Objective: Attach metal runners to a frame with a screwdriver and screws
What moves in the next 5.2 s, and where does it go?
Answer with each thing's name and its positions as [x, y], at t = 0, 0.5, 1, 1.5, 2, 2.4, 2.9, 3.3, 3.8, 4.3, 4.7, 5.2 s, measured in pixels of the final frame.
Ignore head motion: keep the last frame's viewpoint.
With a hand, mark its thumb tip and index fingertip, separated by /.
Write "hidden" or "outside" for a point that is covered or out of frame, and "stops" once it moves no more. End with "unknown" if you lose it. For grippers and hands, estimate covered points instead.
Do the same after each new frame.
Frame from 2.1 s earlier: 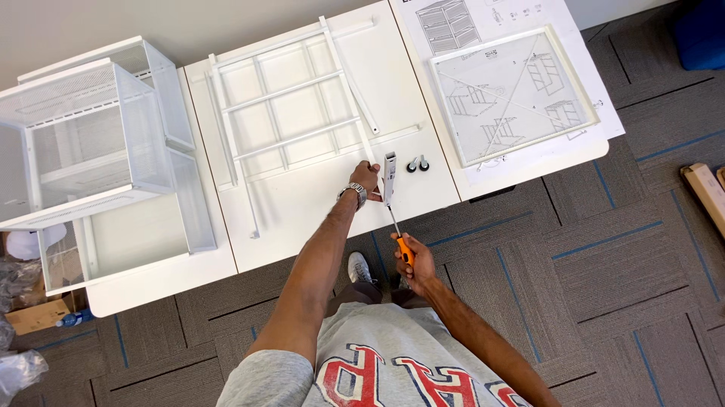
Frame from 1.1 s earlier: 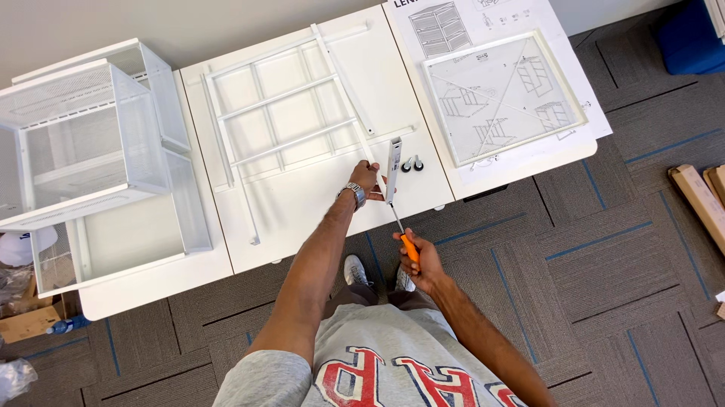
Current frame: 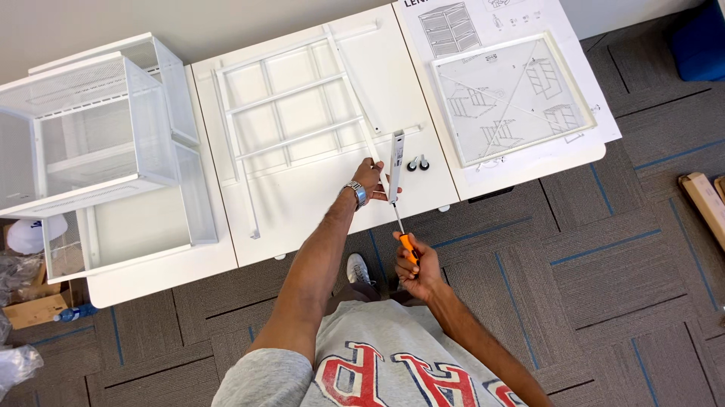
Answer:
right hand: [408, 235]/[395, 234] [413, 240]/[417, 227] [413, 234]/[402, 236] [410, 236]/[416, 228] [414, 232]/[404, 237] [412, 238]/[418, 229] [416, 231]/[404, 237] [411, 238]/[419, 230] [416, 232]/[410, 237] [408, 236]/[401, 240] [414, 240]/[423, 231] [413, 235]/[400, 242]

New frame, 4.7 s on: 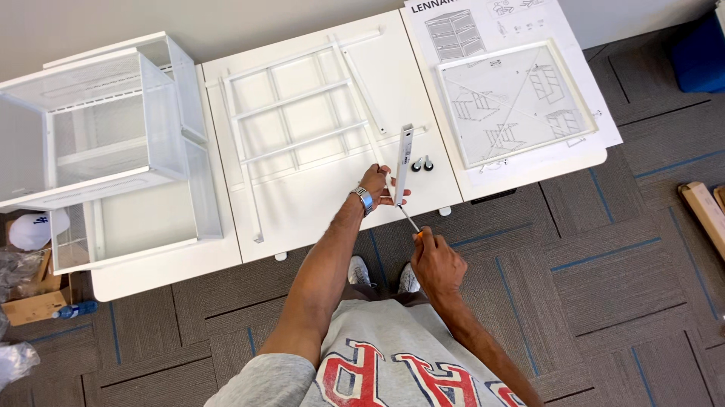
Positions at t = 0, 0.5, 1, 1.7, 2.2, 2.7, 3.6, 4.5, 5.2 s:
orange-handled screwdriver: [417, 231] [413, 236] [414, 233] [411, 239] [409, 241] [411, 238] [411, 241] [404, 247] [410, 243]
white metal bar with label: [403, 165] [400, 167] [398, 165] [398, 170] [396, 173] [396, 168] [398, 174] [394, 181] [397, 181]
right hand: [417, 235]/[426, 228] [416, 231]/[403, 239] [412, 238]/[420, 230] [414, 233]/[404, 239] [409, 237]/[400, 242] [411, 244]/[416, 234] [405, 242]/[409, 240] [407, 241]/[395, 244] [410, 232]/[398, 239]

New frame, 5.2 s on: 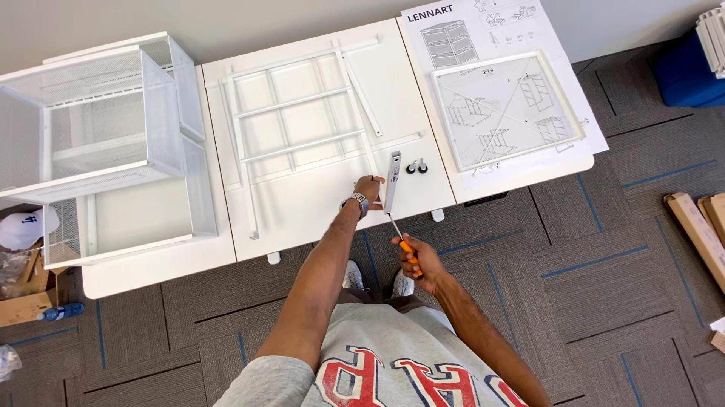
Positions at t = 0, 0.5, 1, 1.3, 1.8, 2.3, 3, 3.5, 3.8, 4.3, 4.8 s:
orange-handled screwdriver: [403, 243] [412, 232] [415, 230] [420, 230] [434, 213] [422, 224] [408, 229] [407, 228] [401, 228] [405, 234] [411, 243]
left hand: [380, 174]/[388, 181] [383, 180]/[382, 176] [371, 181]/[372, 176] [337, 193]/[335, 185] [400, 204]/[396, 183] [400, 191]/[401, 183] stops
right hand: [404, 233]/[392, 239] [414, 225]/[404, 232] [416, 223]/[407, 230] [420, 222]/[410, 230] [427, 211]/[425, 217] [420, 228]/[417, 228] [406, 235]/[404, 233] [405, 232]/[404, 230] [402, 229]/[399, 228] [407, 229]/[397, 229] [404, 233]/[398, 234]

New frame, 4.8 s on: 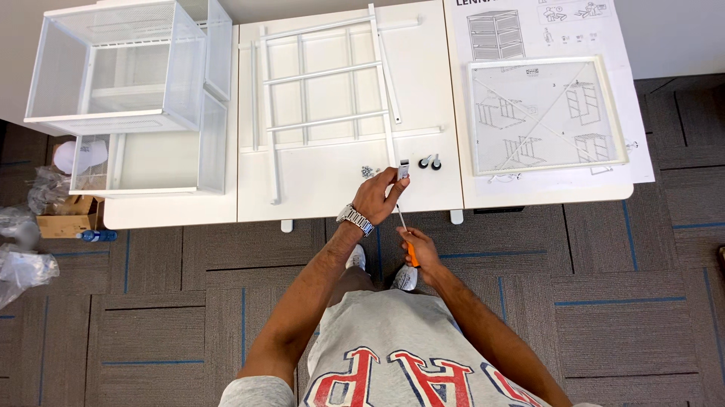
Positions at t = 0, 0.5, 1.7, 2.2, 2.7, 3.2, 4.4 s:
orange-handled screwdriver: [408, 240] [417, 222] [436, 207] [450, 196] [452, 190] [444, 193] [353, 252]
plain white metal bar: [392, 83] [392, 83] [392, 83] [385, 64] [383, 63] [402, 72] [227, 156]
left hand: [405, 180]/[400, 178] [366, 200]/[373, 189] [379, 156]/[380, 154] [402, 105]/[396, 109] [400, 111]/[394, 114] [405, 112]/[394, 110] [269, 191]/[259, 187]
right hand: [403, 228]/[397, 228] [410, 222]/[411, 218] [427, 207]/[430, 203] [442, 197]/[442, 194] [445, 191]/[444, 188] [438, 195]/[437, 192] [345, 253]/[350, 248]

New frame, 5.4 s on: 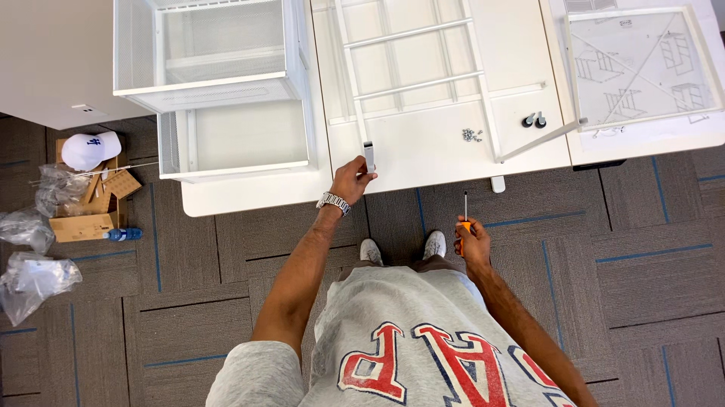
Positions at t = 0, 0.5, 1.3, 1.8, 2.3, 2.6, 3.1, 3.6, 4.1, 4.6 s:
orange-handled screwdriver: [466, 223] [464, 218] [480, 189] [475, 174] [475, 170] [475, 169] [477, 170] [480, 177] [484, 184] [487, 184]
left hand: [376, 174]/[367, 168] [376, 175]/[373, 162] [402, 203]/[393, 210] [452, 163]/[459, 145] [449, 160]/[461, 142] [448, 159]/[461, 140] [450, 159]/[462, 142] [452, 160]/[462, 150] [458, 160]/[465, 159] [459, 164]/[459, 162]
right hand: [457, 224]/[458, 218] [457, 219]/[457, 215] [478, 194]/[479, 185] [472, 180]/[477, 172] [473, 176]/[476, 167] [473, 176]/[475, 168] [476, 176]/[478, 168] [479, 181]/[480, 173] [485, 191]/[484, 182] [489, 190]/[487, 180]

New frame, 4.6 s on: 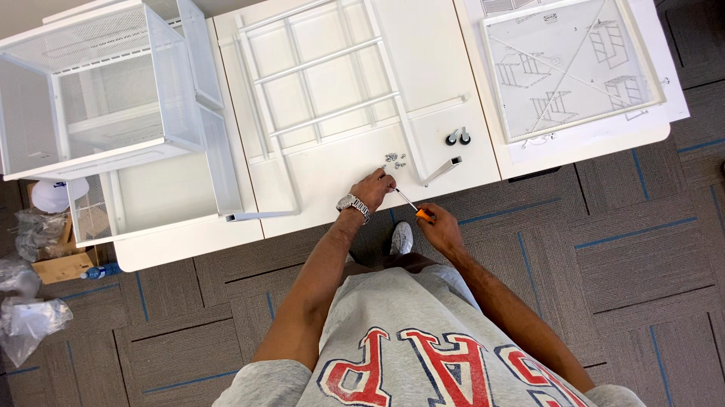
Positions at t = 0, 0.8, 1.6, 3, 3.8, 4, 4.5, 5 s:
orange-handled screwdriver: [417, 210] [415, 210] [416, 212] [324, 253] [316, 247] [312, 245] stops
small silver screw: [395, 189] [393, 190] [395, 189] [311, 222] [301, 217] stops
left hand: [393, 188]/[393, 186] [393, 187]/[392, 187] [386, 198]/[387, 183] [294, 216]/[288, 212] [283, 203]/[282, 202] stops
right hand: [418, 217]/[418, 205] [415, 217]/[415, 205] [418, 215]/[414, 210] [323, 257]/[326, 250] [315, 252]/[316, 245] [311, 251]/[313, 244] stops

